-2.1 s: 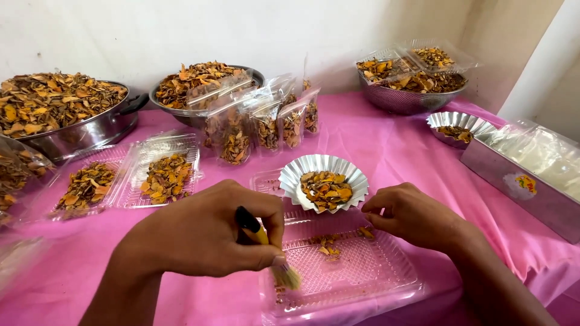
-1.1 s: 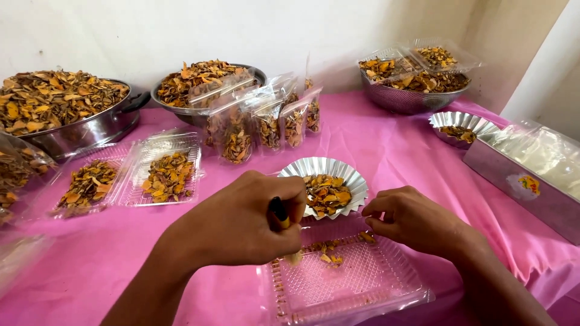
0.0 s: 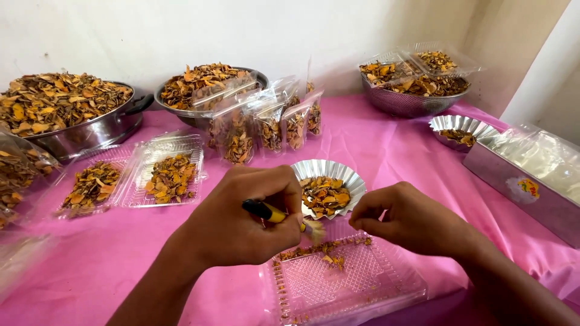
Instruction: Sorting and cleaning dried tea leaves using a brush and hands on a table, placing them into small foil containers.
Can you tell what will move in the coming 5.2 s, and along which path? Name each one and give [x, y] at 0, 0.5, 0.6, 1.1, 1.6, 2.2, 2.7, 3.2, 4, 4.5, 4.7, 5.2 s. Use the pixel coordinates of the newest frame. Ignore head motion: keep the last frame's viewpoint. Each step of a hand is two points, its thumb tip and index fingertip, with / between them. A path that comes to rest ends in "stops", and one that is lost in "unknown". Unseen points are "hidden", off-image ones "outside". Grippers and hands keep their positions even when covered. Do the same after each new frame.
yellow and black paintbrush: [283, 218] [283, 195] [297, 201] [274, 180] [282, 189] [299, 212] [273, 191] [279, 196] [287, 201] [287, 203] [288, 203] [272, 194]
small dried leaf piece: [355, 219] [348, 201] [349, 199] hidden hidden hidden hidden hidden hidden hidden hidden hidden
left hand: [296, 221]/[287, 219] [303, 183]/[289, 186] [306, 183]/[292, 188] [285, 163]/[274, 170] [295, 175]/[283, 181] [309, 194]/[296, 202] [282, 171]/[270, 179] [291, 180]/[278, 188] [302, 185]/[287, 194] [303, 187]/[288, 197] [303, 189]/[289, 197] [284, 178]/[272, 188]
right hand: [356, 226]/[352, 230] [354, 200]/[351, 202] [354, 200]/[350, 200] [347, 187]/[346, 192] [386, 230]/[389, 246] [356, 198]/[350, 205] [339, 176]/[345, 180] [351, 261]/[344, 257] [340, 254]/[334, 253] [332, 266]/[330, 257] [327, 251]/[338, 257] [335, 183]/[331, 173]

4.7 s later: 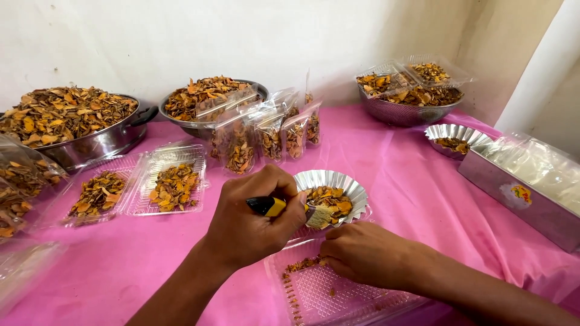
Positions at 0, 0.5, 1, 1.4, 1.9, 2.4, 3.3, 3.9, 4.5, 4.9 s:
yellow and black paintbrush: [286, 210] [272, 201] [305, 235] [310, 238] [305, 236] [296, 230] [278, 215] [265, 206] [262, 208] [252, 204]
fluted foil cup of dried leaves: [325, 198] [325, 198] [325, 198] [325, 198] [325, 198] [325, 198] [325, 198] [357, 158] [384, 153] [409, 176]
left hand: [301, 196]/[288, 203] [283, 186]/[271, 196] [321, 239]/[314, 234] [328, 238]/[320, 235] [324, 237]/[316, 236] [318, 232]/[309, 230] [298, 190]/[288, 199] [263, 179]/[247, 180] [263, 187]/[246, 182] [259, 203]/[248, 179]
right hand: [326, 257]/[336, 264] [333, 191]/[329, 181] [352, 249]/[355, 259] [344, 257]/[342, 263] [340, 254]/[334, 263] [342, 224]/[338, 230] [355, 183]/[363, 181] [386, 158]/[384, 159] [405, 154]/[402, 160] [419, 166]/[419, 176]

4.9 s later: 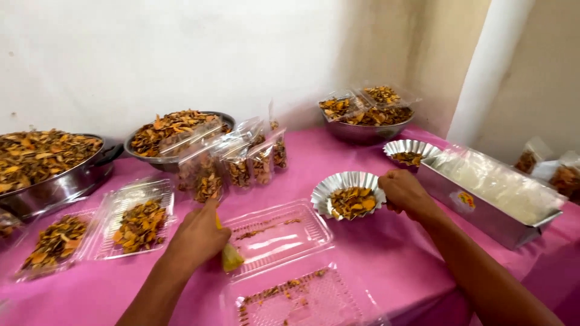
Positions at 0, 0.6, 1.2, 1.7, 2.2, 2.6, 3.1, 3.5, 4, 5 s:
fluted foil cup of dried leaves: [348, 196] [373, 205] stops
small clear zip bag: hidden hidden hidden [518, 94] [386, 126] [378, 155] [381, 177] [381, 179] [370, 195] [266, 207]
left hand: [229, 231]/[218, 209] [230, 223]/[215, 202] [230, 222]/[219, 204] [236, 187]/[232, 177] [382, 169]/[375, 167] [390, 168]/[359, 181] [368, 179]/[381, 174] [360, 177]/[375, 189] [360, 189]/[361, 194] [260, 227]/[257, 196]
right hand: [379, 181]/[380, 190] [524, 171]/[515, 173] [504, 175]/[504, 170] [548, 111]/[549, 102] [414, 120]/[406, 101] [354, 191]/[392, 115] [349, 211]/[383, 134] [353, 200]/[392, 136] [353, 205]/[369, 154] [314, 205]/[319, 205]

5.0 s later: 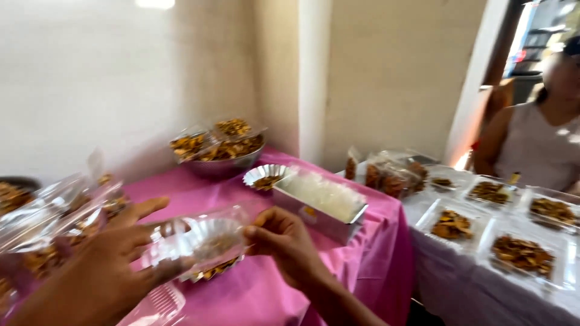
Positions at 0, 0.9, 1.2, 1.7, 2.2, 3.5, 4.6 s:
fluted foil cup of dried leaves: [208, 254] [208, 254] [208, 254] [208, 254] [290, 216] [223, 275] [217, 269]
small clear zip bag: [198, 241] [295, 204] [297, 203] [336, 182] [336, 176] [258, 229] [238, 237]
left hand: [191, 264]/[189, 230] [292, 225]/[278, 190] [317, 216]/[308, 194] [272, 214]/[269, 215] [260, 212]/[263, 203] [225, 270]/[227, 262] [224, 238]/[219, 227]
right hand: [247, 232]/[254, 231] [346, 195]/[331, 195] [287, 229]/[292, 168] [315, 201]/[325, 162] [314, 195]/[332, 153] [250, 264]/[242, 210] [230, 269]/[229, 212]

